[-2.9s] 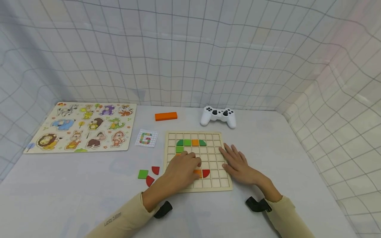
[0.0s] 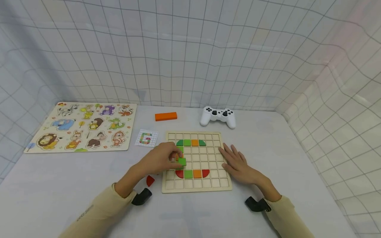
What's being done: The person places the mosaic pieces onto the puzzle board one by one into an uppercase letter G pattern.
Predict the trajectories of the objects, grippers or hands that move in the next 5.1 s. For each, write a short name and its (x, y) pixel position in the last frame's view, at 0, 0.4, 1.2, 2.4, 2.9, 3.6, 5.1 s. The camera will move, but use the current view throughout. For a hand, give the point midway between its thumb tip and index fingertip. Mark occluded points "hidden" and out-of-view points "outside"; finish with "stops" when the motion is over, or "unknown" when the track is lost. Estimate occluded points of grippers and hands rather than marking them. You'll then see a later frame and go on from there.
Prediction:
green square mosaic piece: (182, 161) (201, 162) (205, 165) stops
red quarter-circle mosaic piece: (155, 169) (155, 169) (155, 169) (155, 169) (155, 169) (155, 169) (169, 157)
left hand: (175, 163) (195, 163) (198, 166) (192, 162) (162, 165) (149, 170) (163, 157)

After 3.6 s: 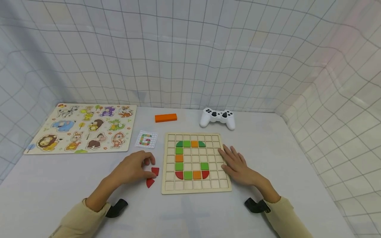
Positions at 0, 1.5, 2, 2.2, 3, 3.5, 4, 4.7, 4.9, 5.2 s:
red quarter-circle mosaic piece: (155, 171) (169, 158) (186, 155) (192, 155) (200, 153) (202, 156) (203, 158) stops
left hand: (149, 171) (163, 158) (182, 154) (187, 153) (197, 152) (197, 155) (198, 154) (198, 155) (197, 155) (187, 158)

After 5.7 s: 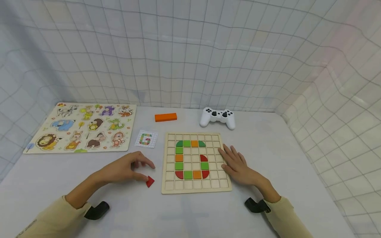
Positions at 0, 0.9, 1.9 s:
red quarter-circle mosaic piece: (150, 181) (150, 177) (192, 156)
left hand: (146, 173) (144, 179) (187, 156)

